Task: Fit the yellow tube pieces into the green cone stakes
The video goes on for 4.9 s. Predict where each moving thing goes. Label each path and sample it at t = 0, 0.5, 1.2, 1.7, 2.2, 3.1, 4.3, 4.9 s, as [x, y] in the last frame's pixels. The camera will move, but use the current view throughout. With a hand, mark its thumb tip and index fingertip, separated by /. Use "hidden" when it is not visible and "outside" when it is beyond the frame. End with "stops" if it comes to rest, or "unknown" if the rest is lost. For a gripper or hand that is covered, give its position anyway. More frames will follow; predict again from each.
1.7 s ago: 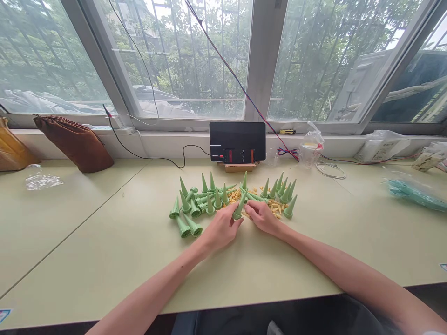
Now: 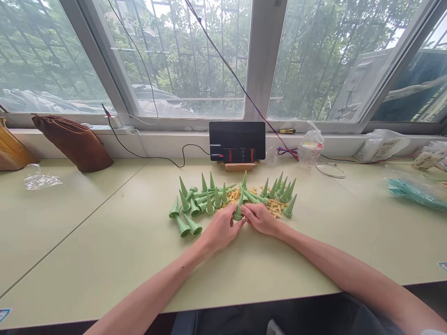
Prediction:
left hand: [245, 219]/[239, 220] [244, 219]/[239, 219] [244, 222]/[241, 220] [244, 219]/[240, 218] [244, 218]/[241, 215] [244, 218]/[236, 221] [243, 209]/[240, 205] [241, 212]/[241, 202]
right hand: [243, 208]/[251, 220] [243, 208]/[251, 221] [242, 208]/[251, 220] [242, 207]/[250, 219] [243, 207]/[251, 220] [243, 213]/[251, 221] [245, 206]/[247, 212] [245, 202]/[249, 213]

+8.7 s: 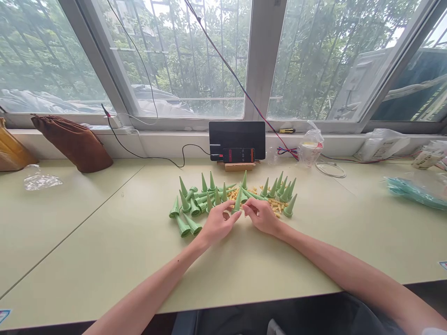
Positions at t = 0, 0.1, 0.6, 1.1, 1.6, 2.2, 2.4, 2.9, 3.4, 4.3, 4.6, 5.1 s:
left hand: [241, 212]/[240, 205] [242, 211]/[241, 205] [241, 210]/[245, 202] [240, 210]/[242, 201] [242, 212]/[242, 204] [244, 212]/[243, 213] [243, 211]/[242, 208] [242, 213]/[244, 207] [242, 213]/[242, 206] [242, 212]/[242, 206] [242, 214]/[242, 207] [245, 214]/[240, 219]

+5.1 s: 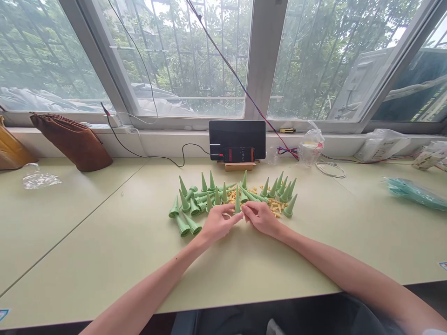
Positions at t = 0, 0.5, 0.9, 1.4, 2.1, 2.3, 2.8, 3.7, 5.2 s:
left hand: [245, 214]/[240, 219] [244, 215]/[240, 220] [245, 215]/[243, 217] [244, 213]/[247, 205] [242, 210]/[244, 209] [242, 211]/[243, 211] [242, 212]/[237, 219] stops

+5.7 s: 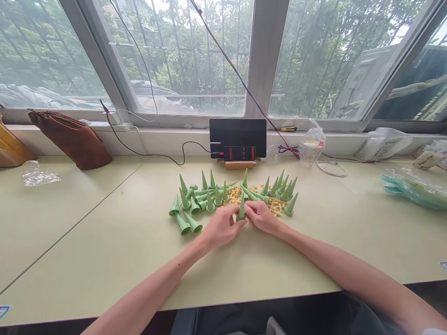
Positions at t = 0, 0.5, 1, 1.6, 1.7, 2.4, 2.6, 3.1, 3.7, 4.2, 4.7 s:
left hand: [245, 221]/[243, 222] [249, 217]/[248, 216] [249, 215]/[247, 213] stops

